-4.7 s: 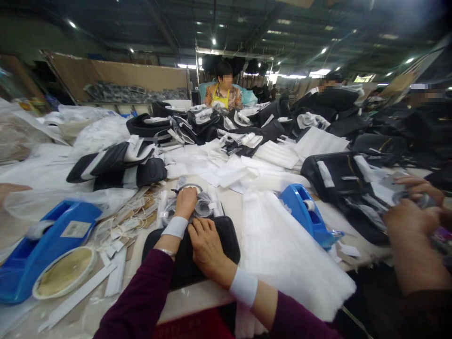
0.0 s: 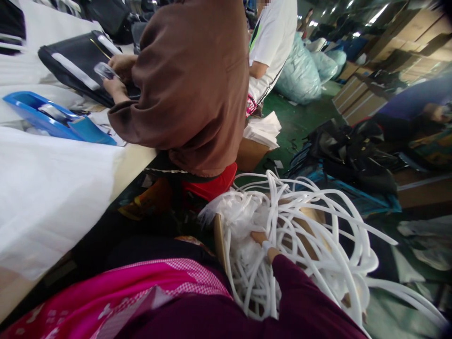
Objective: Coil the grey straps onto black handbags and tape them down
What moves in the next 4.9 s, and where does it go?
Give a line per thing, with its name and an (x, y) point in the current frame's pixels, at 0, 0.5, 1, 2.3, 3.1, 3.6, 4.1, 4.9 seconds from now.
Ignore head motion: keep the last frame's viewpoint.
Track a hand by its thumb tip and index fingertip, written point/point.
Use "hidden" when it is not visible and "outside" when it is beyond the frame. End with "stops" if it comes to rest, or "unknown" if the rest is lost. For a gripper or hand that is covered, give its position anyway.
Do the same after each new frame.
short white foam tube: hidden hidden (81, 213) outside outside hidden hidden hidden

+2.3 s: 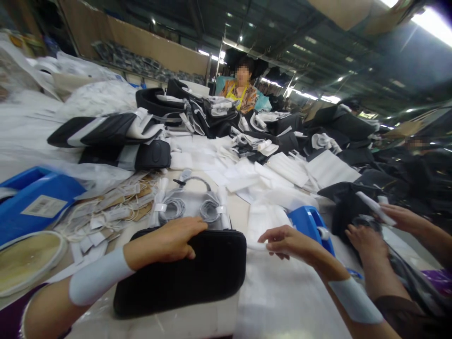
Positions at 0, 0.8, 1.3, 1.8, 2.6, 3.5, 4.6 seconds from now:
black handbag with coiled grey straps: (182, 264) (183, 265) (185, 266) (186, 266) (180, 265) (184, 256) (186, 253)
left hand: (190, 256)/(204, 237) (191, 258)/(202, 240) (191, 259)/(202, 240) (195, 250)/(198, 235) (187, 215)/(203, 204) (198, 190)/(201, 192) (198, 190)/(201, 192)
right hand: (266, 247)/(257, 245) (267, 247)/(262, 244) (233, 239)/(234, 241) (239, 233)/(233, 227) (197, 242)/(188, 242) unknown

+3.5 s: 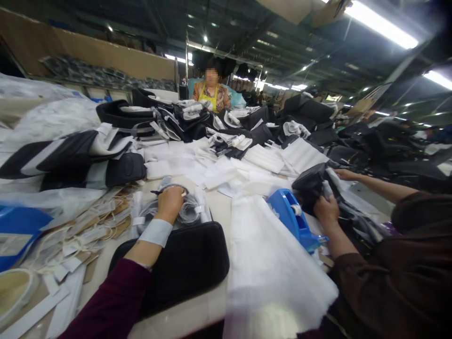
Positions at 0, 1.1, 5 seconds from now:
black handbag with coiled grey straps: (173, 262) (175, 259) (183, 255)
left hand: (178, 196)/(182, 197) (178, 196)/(182, 197) (160, 188)/(162, 193)

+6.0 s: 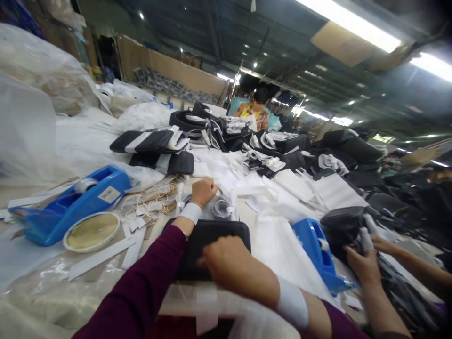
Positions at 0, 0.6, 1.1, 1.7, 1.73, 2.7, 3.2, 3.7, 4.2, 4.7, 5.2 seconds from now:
black handbag with coiled grey straps: (210, 240) (207, 243) (203, 243) (202, 235) (202, 239) (202, 250) (207, 248) (207, 249) (206, 249) (203, 249) (205, 246)
translucent white wrapping strip: (206, 307) (214, 186) (207, 185) (207, 189) (207, 189) (209, 193) (211, 187) (209, 186) (216, 170) (211, 216) (204, 237)
left hand: (214, 185)/(211, 187) (211, 179)/(210, 185) (203, 172)/(206, 181) (200, 198)/(203, 193) (200, 198)/(203, 193) (200, 191)/(205, 193) (208, 201)/(212, 201) (210, 204)/(213, 205) (211, 205)/(213, 206) (205, 201)/(209, 204) (204, 202)/(215, 201)

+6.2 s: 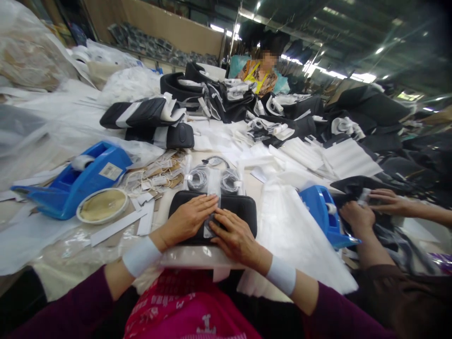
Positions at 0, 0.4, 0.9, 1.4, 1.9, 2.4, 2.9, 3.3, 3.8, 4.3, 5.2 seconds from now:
translucent white wrapping strip: (213, 205) (212, 216) (212, 218) (213, 221) (212, 228) (209, 229) (211, 219) (211, 216) (212, 215) (212, 217) (211, 194)
left hand: (205, 217)/(222, 209) (209, 219)/(222, 211) (210, 222)/(222, 212) (211, 225)/(223, 213) (211, 229)/(222, 215) (211, 230)/(222, 214) (206, 228)/(216, 222) (201, 221)/(206, 221) (205, 223)/(210, 219) (212, 232)/(214, 219) (210, 224)/(216, 214)
right hand: (213, 242)/(208, 228) (231, 257)/(220, 243) (233, 266)/(221, 246) (230, 276)/(218, 264) (219, 294)/(206, 291) (214, 309)/(197, 306) (216, 201)/(213, 206) (216, 198)/(214, 202) (216, 198)/(216, 202) (218, 198)/(217, 202) (216, 200)/(213, 202)

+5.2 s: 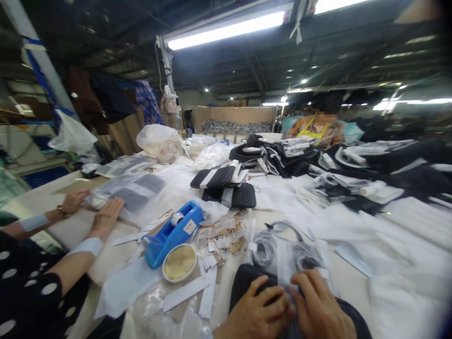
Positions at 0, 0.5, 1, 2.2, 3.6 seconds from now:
black handbag with coiled grey straps: (290, 301) (289, 312) (287, 308) (295, 316) (295, 317)
translucent white wrapping strip: (285, 278) (295, 313) (296, 310) (301, 318) (299, 323)
left hand: (287, 333)/(294, 315) (290, 336)/(305, 312) outside/(305, 314) outside/(309, 318) outside/(309, 317)

